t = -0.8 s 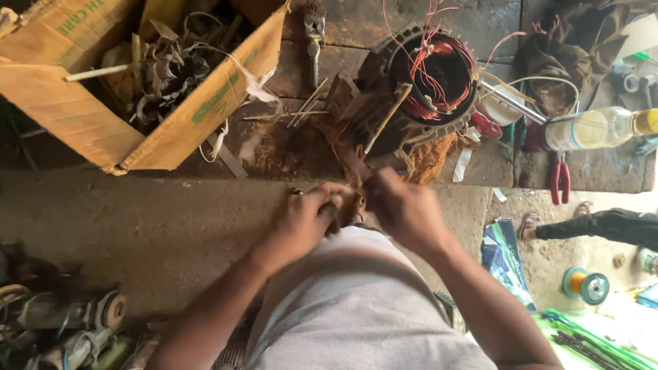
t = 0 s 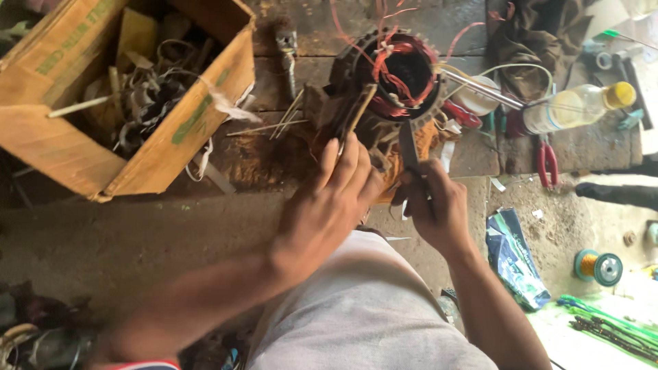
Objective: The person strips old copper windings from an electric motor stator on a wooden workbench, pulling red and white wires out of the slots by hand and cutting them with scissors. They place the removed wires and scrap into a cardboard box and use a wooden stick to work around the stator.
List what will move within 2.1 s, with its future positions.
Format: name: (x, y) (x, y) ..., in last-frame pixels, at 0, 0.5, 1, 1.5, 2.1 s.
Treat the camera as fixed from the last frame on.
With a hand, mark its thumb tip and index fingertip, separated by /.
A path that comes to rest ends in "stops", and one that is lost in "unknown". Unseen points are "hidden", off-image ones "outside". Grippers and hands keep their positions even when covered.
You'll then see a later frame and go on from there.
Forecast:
dark metal knife blade: (410, 159) (390, 174) (333, 188) (318, 199) (338, 154)
copper lead wire with yellowish sleeve: (347, 127) (340, 133) (340, 144) (339, 143) (333, 139)
left hand: (353, 187)/(360, 162) (346, 154)/(325, 142) (308, 202)/(306, 203) (305, 203)/(304, 202) (288, 202)/(298, 188)
right hand: (413, 179)/(409, 177) (395, 198)/(395, 193) (341, 204)/(345, 194) (337, 212)/(336, 202) (344, 182)/(347, 172)

